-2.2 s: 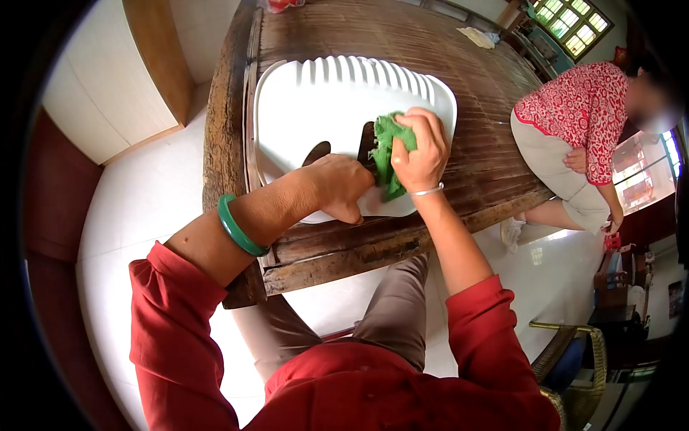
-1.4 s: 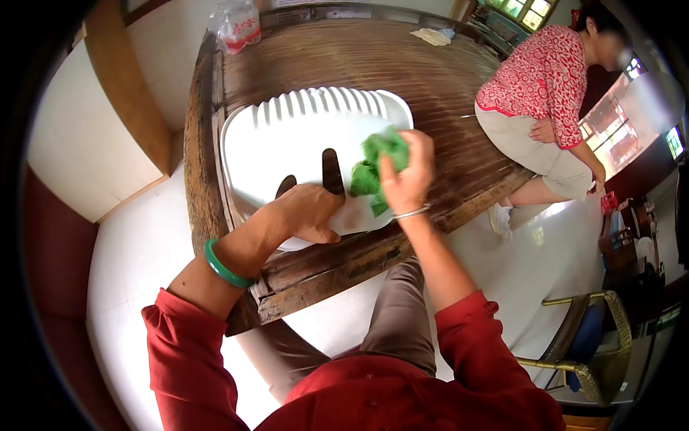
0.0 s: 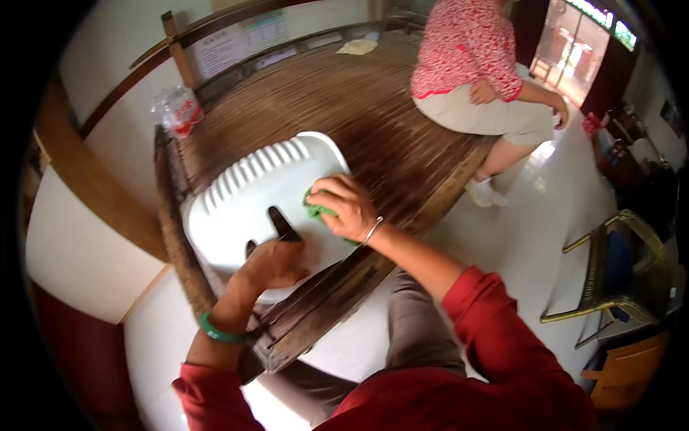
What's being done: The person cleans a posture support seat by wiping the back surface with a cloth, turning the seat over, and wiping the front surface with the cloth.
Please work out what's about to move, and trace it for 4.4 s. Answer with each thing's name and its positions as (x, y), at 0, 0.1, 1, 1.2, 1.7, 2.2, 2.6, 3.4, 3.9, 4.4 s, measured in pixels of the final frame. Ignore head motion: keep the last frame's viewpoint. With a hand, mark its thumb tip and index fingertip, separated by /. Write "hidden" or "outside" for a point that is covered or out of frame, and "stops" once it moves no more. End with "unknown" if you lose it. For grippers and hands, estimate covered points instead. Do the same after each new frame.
green cleaning cloth: (317, 209) (323, 212) (325, 211) (339, 222) (342, 248) (310, 220) (331, 242) (319, 209) (326, 215) (323, 213)
right hand: (325, 208)/(313, 199) (330, 210)/(320, 201) (325, 212)/(321, 207) (339, 221)/(334, 215) (341, 241)/(340, 232) (311, 220)/(311, 207) (341, 235)/(328, 221) (316, 194)/(308, 185) (325, 195)/(314, 191) (323, 194)/(311, 190)

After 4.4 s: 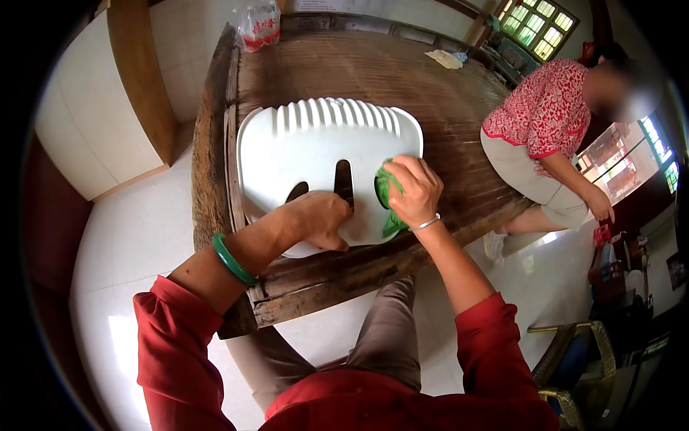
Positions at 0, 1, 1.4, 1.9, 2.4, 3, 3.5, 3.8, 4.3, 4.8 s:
green cleaning cloth: (389, 194) (386, 197) (384, 192) (387, 195) (390, 199) (406, 146) (399, 194) (404, 222) (405, 233) (400, 254)
left hand: (340, 249)/(335, 226) (341, 248)/(334, 225) (340, 249)/(332, 227) (340, 244)/(332, 222) (342, 244)/(333, 224) (338, 245)/(336, 223) (337, 243)/(335, 223) (339, 245)/(332, 225) (343, 236)/(337, 223) (342, 234)/(341, 216)
right hand: (397, 176)/(392, 167) (392, 180)/(387, 170) (389, 172)/(383, 163) (396, 177)/(388, 167) (399, 180)/(392, 171) (402, 135)/(409, 119) (403, 190)/(409, 172) (388, 232)/(394, 214) (382, 248)/(388, 231) (433, 239)/(419, 214)

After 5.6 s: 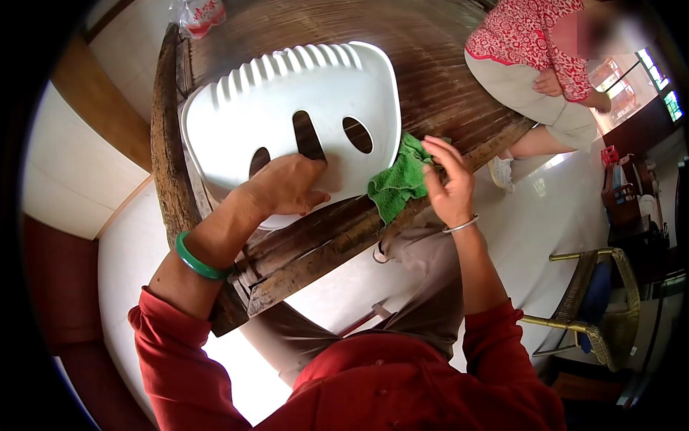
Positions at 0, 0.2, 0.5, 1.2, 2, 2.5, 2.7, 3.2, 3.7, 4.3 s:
green cleaning cloth: (399, 179) (398, 180) (421, 145) (459, 141) (366, 149) (364, 146) (365, 150) (343, 161) (253, 90) (370, 89)
left hand: (325, 199)/(309, 185) (324, 197)/(309, 184) (325, 198)/(308, 188) (325, 199)/(309, 191) (325, 200)/(313, 186) (307, 202)/(307, 190) (304, 203)/(309, 190) (311, 206)/(309, 192) (338, 196)/(322, 186) (343, 193)/(319, 182)
right hand: (428, 170)/(426, 145) (425, 170)/(414, 154) (453, 115)/(455, 104) (487, 81)/(487, 95) (417, 110)/(427, 85) (329, 141)/(358, 100) (331, 165)/(352, 122) (351, 141)/(344, 112) (220, 118)/(205, 88) (355, 82)/(359, 49)

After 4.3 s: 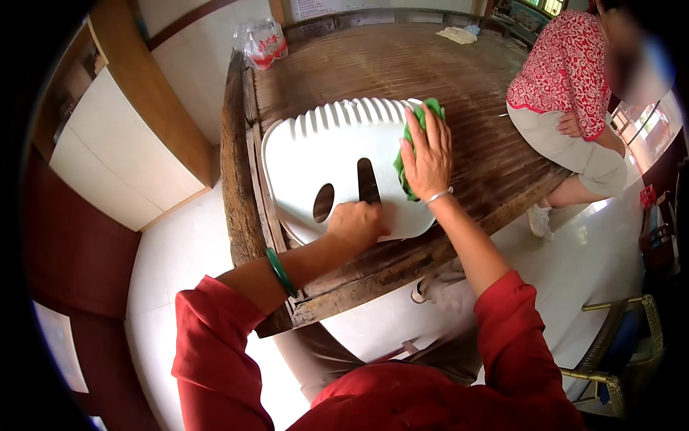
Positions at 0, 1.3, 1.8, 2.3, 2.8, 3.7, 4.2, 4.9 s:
green cleaning cloth: (418, 145) (448, 201) (438, 193) (434, 224) (430, 227) (406, 207) (415, 225) (405, 211)
left hand: (389, 233)/(369, 222) (378, 231)/(365, 219) (377, 237)/(364, 224) (375, 237)/(362, 222) (368, 234)/(364, 218) (327, 155)/(318, 113) (320, 130)/(312, 106) (322, 132)/(313, 109)
right hand: (406, 139)/(409, 109) (448, 207)/(455, 176) (431, 200)/(437, 180) (432, 238)/(427, 223) (433, 237)/(426, 226) (408, 218)/(398, 199) (419, 232)/(409, 214) (401, 223)/(386, 210)

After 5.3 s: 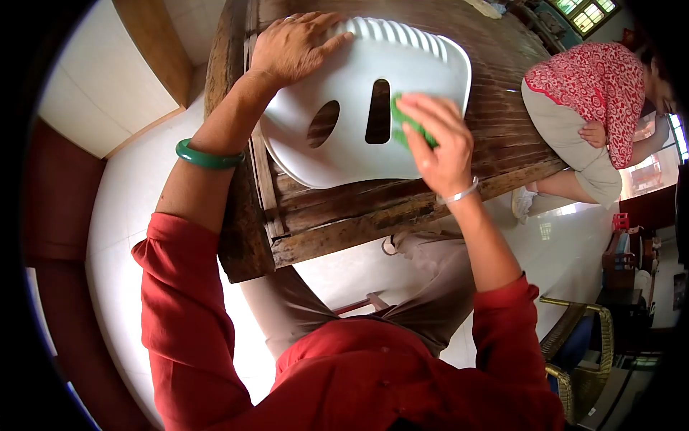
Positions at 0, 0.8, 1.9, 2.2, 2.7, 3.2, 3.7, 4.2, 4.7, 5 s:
green cleaning cloth: (411, 123) (376, 172) (376, 153) (353, 183) (313, 168) (321, 177) (284, 173) (353, 197) (398, 185) (408, 182)
left hand: (349, 38)/(339, 13) (347, 38)/(335, 13) (349, 39)/(333, 15) (349, 38)/(335, 16) (346, 37)/(332, 16) (346, 38)/(333, 14) (345, 36)/(331, 14) (344, 36)/(329, 12) (325, 21)/outside (318, 23)/(296, 20)
right hand: (413, 124)/(403, 106) (376, 156)/(373, 136) (373, 177)/(364, 151) (356, 184)/(344, 167) (315, 167)/(307, 146) (324, 173)/(321, 150) (290, 177)/(283, 165) (360, 193)/(351, 185) (412, 169)/(400, 154) (425, 163)/(418, 150)

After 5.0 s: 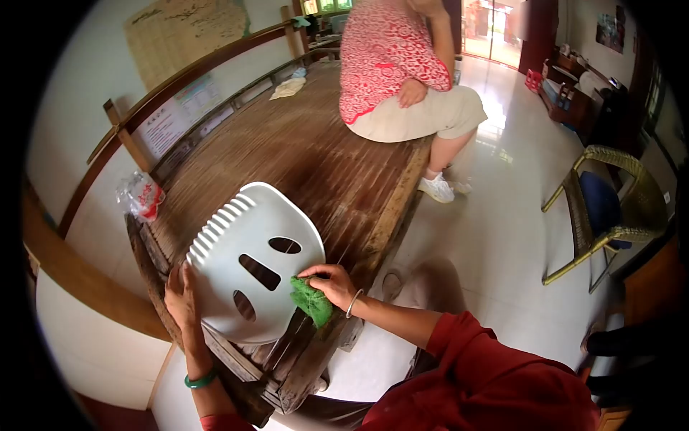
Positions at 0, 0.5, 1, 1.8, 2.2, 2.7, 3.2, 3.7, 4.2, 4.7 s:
white plastic posture support seat: (251, 263) (264, 258) (265, 258) (264, 258) (265, 258) (264, 258) (264, 259) (260, 264) (258, 278) (261, 277)
green cleaning cloth: (311, 300) (316, 303) (317, 303) (316, 303) (315, 304) (316, 304) (316, 305) (317, 305) (319, 301) (232, 316)
left hand: (185, 264)/(177, 265) (192, 265)/(190, 264) (193, 265)/(191, 261) (193, 264)/(190, 260) (192, 266)/(191, 258) (193, 265)/(192, 261) (195, 267)/(188, 262) (220, 242)/(212, 228) (223, 245)/(207, 234) (229, 255)/(224, 223)
right hand: (308, 280)/(298, 276) (313, 287)/(303, 282) (313, 286)/(303, 283) (313, 286)/(302, 282) (313, 289)/(303, 284) (313, 287)/(302, 282) (313, 285)/(303, 282) (316, 288)/(304, 285) (318, 284)/(308, 281) (234, 318)/(219, 310)

